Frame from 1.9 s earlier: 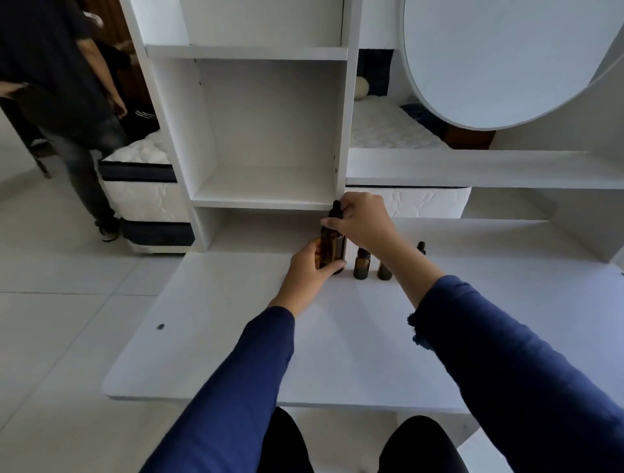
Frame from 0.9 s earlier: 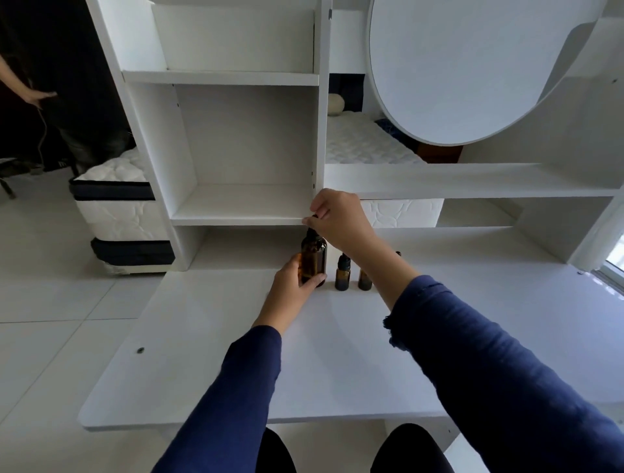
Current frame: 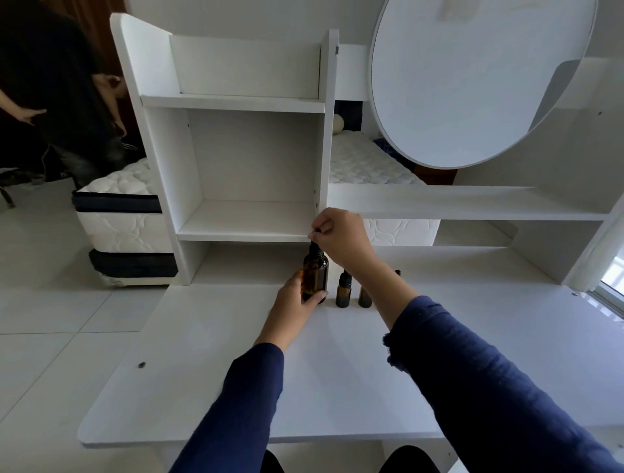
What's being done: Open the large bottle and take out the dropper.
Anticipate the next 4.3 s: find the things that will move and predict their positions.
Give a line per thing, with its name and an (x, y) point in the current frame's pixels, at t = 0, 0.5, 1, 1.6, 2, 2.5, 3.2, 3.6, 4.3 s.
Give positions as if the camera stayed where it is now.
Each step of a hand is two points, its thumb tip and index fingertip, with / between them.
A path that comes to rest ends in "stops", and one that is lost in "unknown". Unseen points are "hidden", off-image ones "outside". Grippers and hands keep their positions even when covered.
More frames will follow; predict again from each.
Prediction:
large black-capped glass dropper: (316, 245) (329, 200) (318, 235) (314, 247) stops
small amber glass bottle: (343, 296) (343, 296) (343, 296) (343, 296) (343, 297) (342, 299) (333, 337) (316, 339) (318, 343)
small black dropper cap: (345, 279) (345, 279) (345, 279) (345, 279) (344, 279) (344, 279) (334, 316) (317, 323) (319, 328)
left hand: (327, 290)/(315, 276) (327, 290)/(316, 277) (326, 290)/(315, 277) (326, 289)/(314, 274) (326, 289)/(316, 276) (327, 290)/(316, 276) (308, 322)/(301, 296) (327, 351)/(318, 331) (324, 355)/(326, 333)
right hand: (314, 232)/(314, 227) (335, 185)/(328, 179) (321, 223)/(312, 219) (328, 231)/(324, 228) (353, 270)/(337, 267) (352, 276)/(336, 279) (334, 310)/(326, 311) (317, 317)/(313, 316) (328, 325)/(313, 337)

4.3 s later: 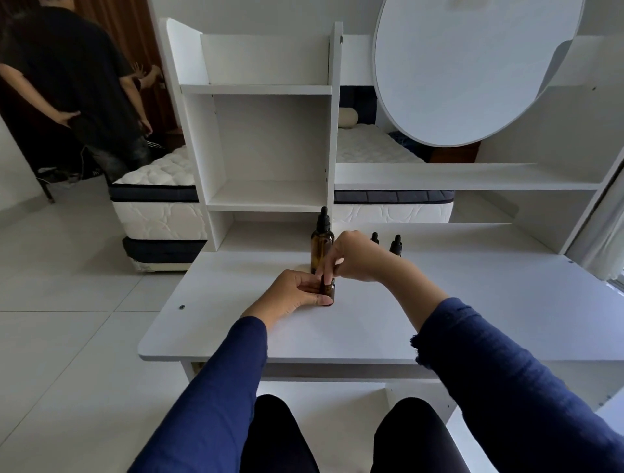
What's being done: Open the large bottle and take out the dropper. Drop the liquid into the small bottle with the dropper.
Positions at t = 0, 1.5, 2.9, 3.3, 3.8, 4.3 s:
large black-capped glass dropper: (323, 220) (323, 220) (323, 225) (324, 225) (325, 186) (330, 194)
small amber glass bottle: (327, 293) (327, 288) (317, 283) stops
small black dropper cap: (328, 277) (364, 270) (353, 294) stops
left hand: (332, 302)/(334, 285) (335, 299)/(331, 282) (325, 290)/(319, 276) stops
right hand: (334, 274)/(322, 281) (374, 275)/(375, 274) (316, 205)/(319, 205) (313, 207)/(318, 213) (321, 162)/(316, 167) (330, 166)/(322, 179)

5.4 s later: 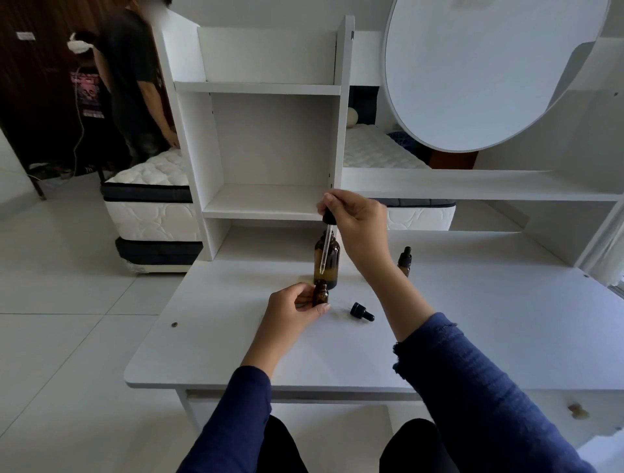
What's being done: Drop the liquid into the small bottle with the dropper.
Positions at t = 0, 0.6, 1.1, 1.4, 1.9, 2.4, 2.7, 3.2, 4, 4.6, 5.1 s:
large black-capped glass dropper: (329, 223) (337, 180) (328, 211) (325, 229) (325, 232) (325, 226) (327, 203) (338, 200) (327, 239) (340, 184) (329, 211)
right hand: (330, 197)/(321, 209) (341, 155)/(332, 168) (327, 193)/(320, 205) (324, 212)/(318, 221) (324, 213)/(318, 225) (322, 209)/(318, 211) (324, 183)/(320, 189) (342, 173)/(332, 182) (326, 215)/(319, 220) (343, 161)/(336, 159) (327, 192)/(321, 195)

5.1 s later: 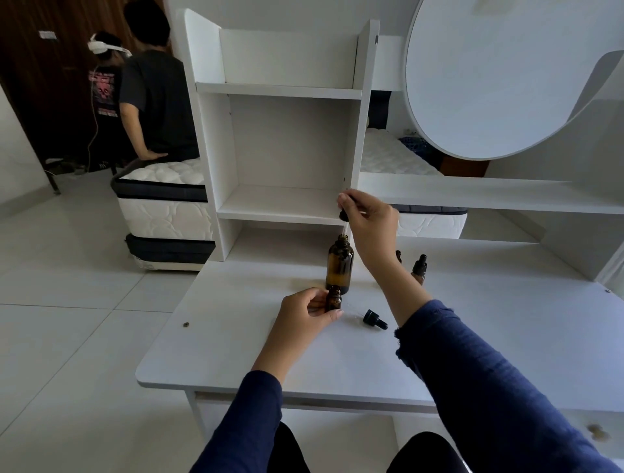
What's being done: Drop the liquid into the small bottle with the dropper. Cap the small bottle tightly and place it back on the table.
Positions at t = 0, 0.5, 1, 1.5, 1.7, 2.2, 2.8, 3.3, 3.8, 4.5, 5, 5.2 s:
large black-capped glass dropper: (345, 216) (341, 238) (341, 238) (352, 193) (356, 190) (345, 237) (343, 245) (356, 199) (354, 199) (344, 235) stops
right hand: (344, 197)/(337, 200) (336, 220)/(336, 221) (335, 220)/(337, 218) (352, 170)/(348, 167) (357, 165)/(353, 161) (345, 212)/(337, 214) (342, 221)/(335, 225) (357, 175)/(353, 173) (355, 179)/(351, 176) (345, 218)/(348, 205) (362, 308)/(366, 290) (363, 319)/(363, 299)

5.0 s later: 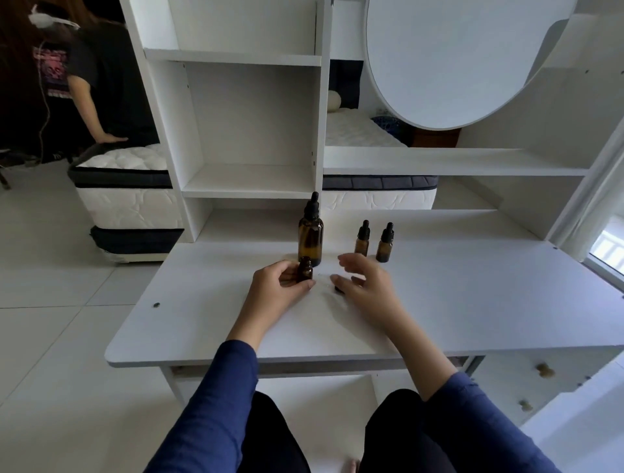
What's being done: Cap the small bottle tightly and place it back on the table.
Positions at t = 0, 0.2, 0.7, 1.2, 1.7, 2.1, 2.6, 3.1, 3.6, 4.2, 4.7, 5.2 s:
small amber glass bottle: (305, 272) (305, 272) (306, 271) (305, 272) (305, 272) (304, 272) (304, 273) (304, 274) (305, 276) (389, 275) (414, 251) (414, 249)
small black dropper cap: (340, 287) (346, 287) (338, 241) (305, 255) (305, 256) (304, 256) (306, 258) (306, 258) (307, 258) (394, 253) (419, 232) (419, 231)
left hand: (314, 282)/(309, 269) (313, 283)/(309, 269) (312, 282)/(309, 269) (312, 284)/(309, 274) (311, 281)/(311, 271) (312, 283)/(311, 272) (314, 283)/(311, 274) (313, 284)/(311, 274) (309, 280)/(316, 271) (298, 276)/(290, 254) stops
right hand: (333, 276)/(337, 260) (335, 287)/(335, 268) (327, 245)/(329, 238) (309, 262)/(301, 252) (307, 257)/(301, 245) (306, 257)/(300, 240) (302, 256)/(300, 245) (302, 260)/(299, 252) (302, 259)/(301, 250) (385, 257)/(388, 246) (410, 243)/(417, 229) (422, 231)/(431, 220)

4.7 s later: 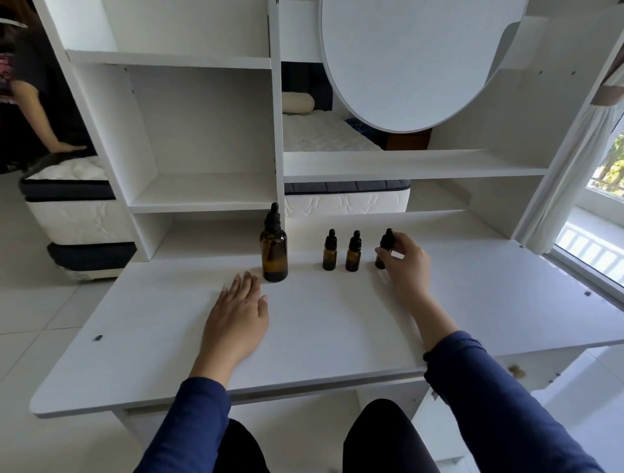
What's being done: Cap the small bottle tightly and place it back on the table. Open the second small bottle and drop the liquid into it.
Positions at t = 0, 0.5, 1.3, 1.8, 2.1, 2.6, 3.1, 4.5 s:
small amber glass bottle: (353, 260) (353, 260) (353, 264) (311, 287) (278, 292) (268, 296) stops
small black dropper cap: (355, 241) (355, 241) (357, 246) (314, 264) (278, 273) (269, 278) stops
left hand: (262, 291)/(255, 268) (262, 290)/(256, 267) (264, 290)/(257, 268) (266, 294)/(258, 274) (280, 299)/(269, 272) (273, 302)/(272, 286) (274, 303)/(274, 286) (276, 303)/(278, 286)
right hand: (379, 250)/(386, 236) (389, 238)/(398, 226) (352, 260)/(353, 244) (308, 278)/(310, 265) (277, 287)/(274, 273) (266, 294)/(266, 278) (260, 278)/(267, 269) (269, 264)/(264, 253)

